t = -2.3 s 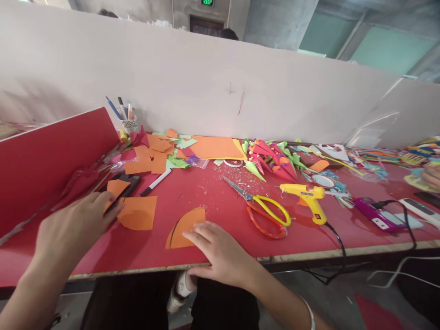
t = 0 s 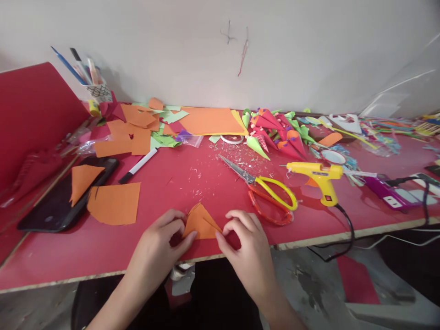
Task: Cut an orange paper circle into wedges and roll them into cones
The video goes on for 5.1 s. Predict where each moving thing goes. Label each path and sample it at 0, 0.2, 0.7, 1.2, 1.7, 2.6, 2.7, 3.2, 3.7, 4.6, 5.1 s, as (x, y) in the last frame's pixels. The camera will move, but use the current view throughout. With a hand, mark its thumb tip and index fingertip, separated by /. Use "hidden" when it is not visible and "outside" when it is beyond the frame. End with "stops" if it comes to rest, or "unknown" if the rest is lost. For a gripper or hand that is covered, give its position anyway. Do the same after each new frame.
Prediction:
orange paper wedge with marker line: (201, 224) (201, 224) (203, 224) (201, 223) (200, 225) (206, 236) (207, 240) (203, 236) (207, 244) (206, 235) (206, 226)
left hand: (192, 229)/(179, 242) (191, 230)/(177, 243) (192, 230)/(179, 241) (196, 230)/(185, 229) (179, 232)/(185, 218) (200, 262)/(202, 246) (198, 262)/(200, 250) (194, 253)/(193, 254) (199, 247)/(205, 216) (199, 254)/(205, 247) (196, 239)/(185, 249)
right hand: (223, 232)/(226, 238) (227, 233)/(227, 236) (236, 237)/(222, 232) (213, 256)/(204, 238) (213, 257)/(205, 239) (207, 261)/(205, 239) (212, 262)/(207, 248) (211, 244)/(213, 251) (223, 240)/(211, 248) (224, 245)/(213, 238) (224, 236)/(226, 247)

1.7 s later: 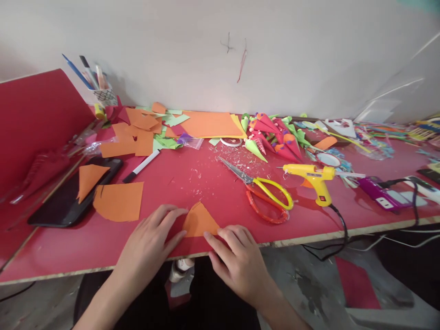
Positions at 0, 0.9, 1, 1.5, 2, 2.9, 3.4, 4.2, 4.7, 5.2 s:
orange paper wedge with marker line: (200, 222) (206, 232) (206, 236) (203, 232) (206, 239) (206, 231) (205, 223) (204, 228) (203, 229) (204, 226)
left hand: (180, 228)/(186, 215) (200, 257)/(201, 242) (198, 256)/(200, 246) (194, 247)/(193, 249) (199, 242)/(205, 213) (199, 249)/(204, 242) (196, 234)/(185, 244) (195, 237)/(185, 251) (190, 241)/(199, 243) (192, 237)/(185, 249)
right hand: (212, 252)/(204, 235) (206, 256)/(205, 235) (211, 257)/(206, 243) (210, 240)/(212, 246) (222, 236)/(210, 243) (223, 240)/(212, 234) (223, 232)/(225, 243) (224, 238)/(222, 243) (220, 239)/(217, 242) (221, 236)/(223, 244)

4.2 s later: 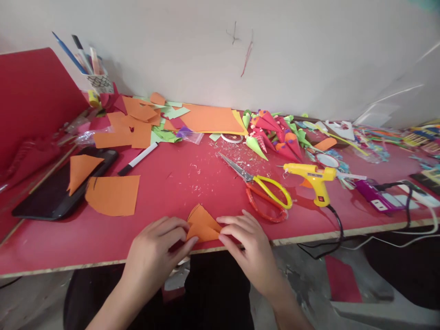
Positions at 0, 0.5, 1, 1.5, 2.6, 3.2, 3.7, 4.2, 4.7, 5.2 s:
orange paper wedge with marker line: (203, 225) (202, 226) (202, 223) (201, 223) (201, 223) (202, 222) (204, 224) (196, 215) (203, 230) (201, 234)
left hand: (193, 235)/(182, 248) (187, 239)/(197, 240) (190, 234)/(182, 246) (191, 230)/(180, 245) (184, 232)/(188, 217) (184, 231)/(193, 217) (181, 233)/(192, 220) (178, 230)/(181, 199) (199, 251)/(204, 227) (187, 251)/(195, 248)
right hand: (223, 236)/(221, 241) (218, 237)/(215, 240) (220, 234)/(221, 242) (216, 230)/(221, 239) (231, 234)/(225, 233) (202, 262)/(198, 240) (233, 253)/(224, 239) (209, 251)/(197, 224) (202, 256)/(201, 226) (207, 250)/(201, 246)

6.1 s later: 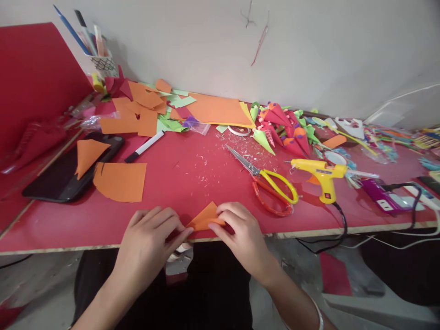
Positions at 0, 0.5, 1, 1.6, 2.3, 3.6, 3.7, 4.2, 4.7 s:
orange paper wedge with marker line: (206, 218) (206, 218) (207, 214) (206, 216) (206, 215) (202, 208) (205, 206) (201, 208) (202, 207)
yellow hot glue gun: (323, 171) (323, 171) (323, 171) (323, 171) (323, 171) (323, 171) (323, 171) (325, 168) (312, 173)
left hand: (187, 226)/(176, 236) (180, 228)/(178, 229) (185, 237)/(201, 228) (162, 241)/(181, 227) (163, 237)/(181, 225) (193, 251)/(208, 226) (191, 251)/(210, 229) (191, 265)/(209, 226) (189, 257)/(208, 224)
right hand: (213, 222)/(217, 228) (213, 219)/(217, 226) (213, 216)/(216, 224) (219, 216)/(218, 205) (223, 239)/(215, 222) (217, 210)/(210, 213) (232, 204)/(225, 206) (311, 179)/(336, 177) (314, 183)/(317, 182)

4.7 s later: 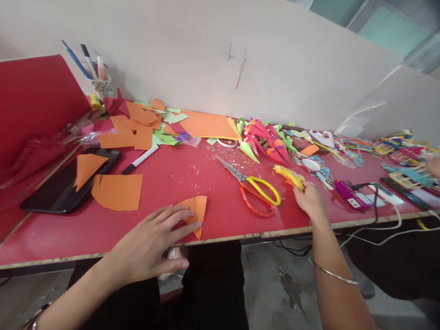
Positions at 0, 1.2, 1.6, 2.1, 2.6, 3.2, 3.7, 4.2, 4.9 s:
yellow hot glue gun: (292, 178) (226, 197) (225, 197) (225, 193) (225, 194) (227, 184) (228, 177) (228, 174) (295, 163)
left hand: (184, 259)/(201, 227) (179, 265)/(192, 225) (179, 264)/(192, 224) (178, 259)/(192, 225) (178, 258)/(192, 225) (177, 256)/(192, 224) (175, 252)/(192, 225) unknown
right hand: (295, 187)/(297, 186) (237, 213)/(236, 192) (239, 210)/(236, 193) (239, 204)/(236, 190) (239, 205)/(235, 191) (241, 193)/(238, 180) (240, 188)/(241, 176) (240, 185)/(241, 173) (298, 180)/(300, 169)

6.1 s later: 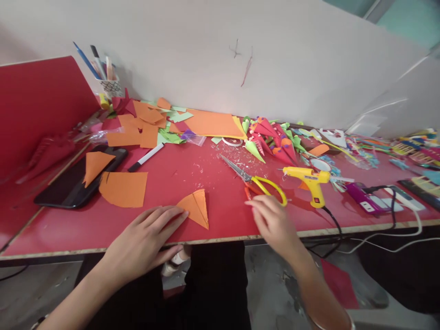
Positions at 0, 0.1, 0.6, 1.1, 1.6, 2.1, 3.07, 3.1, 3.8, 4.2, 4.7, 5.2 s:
right hand: (257, 210)/(246, 204) (235, 216)/(222, 206) (218, 225)/(203, 213) (216, 226)/(200, 216) (216, 226)/(199, 219) (223, 223)/(205, 225) (224, 229)/(205, 230) (224, 230)/(205, 231) (216, 217)/(197, 216) (212, 210)/(192, 210) (209, 203)/(191, 196) (206, 212)/(192, 194)

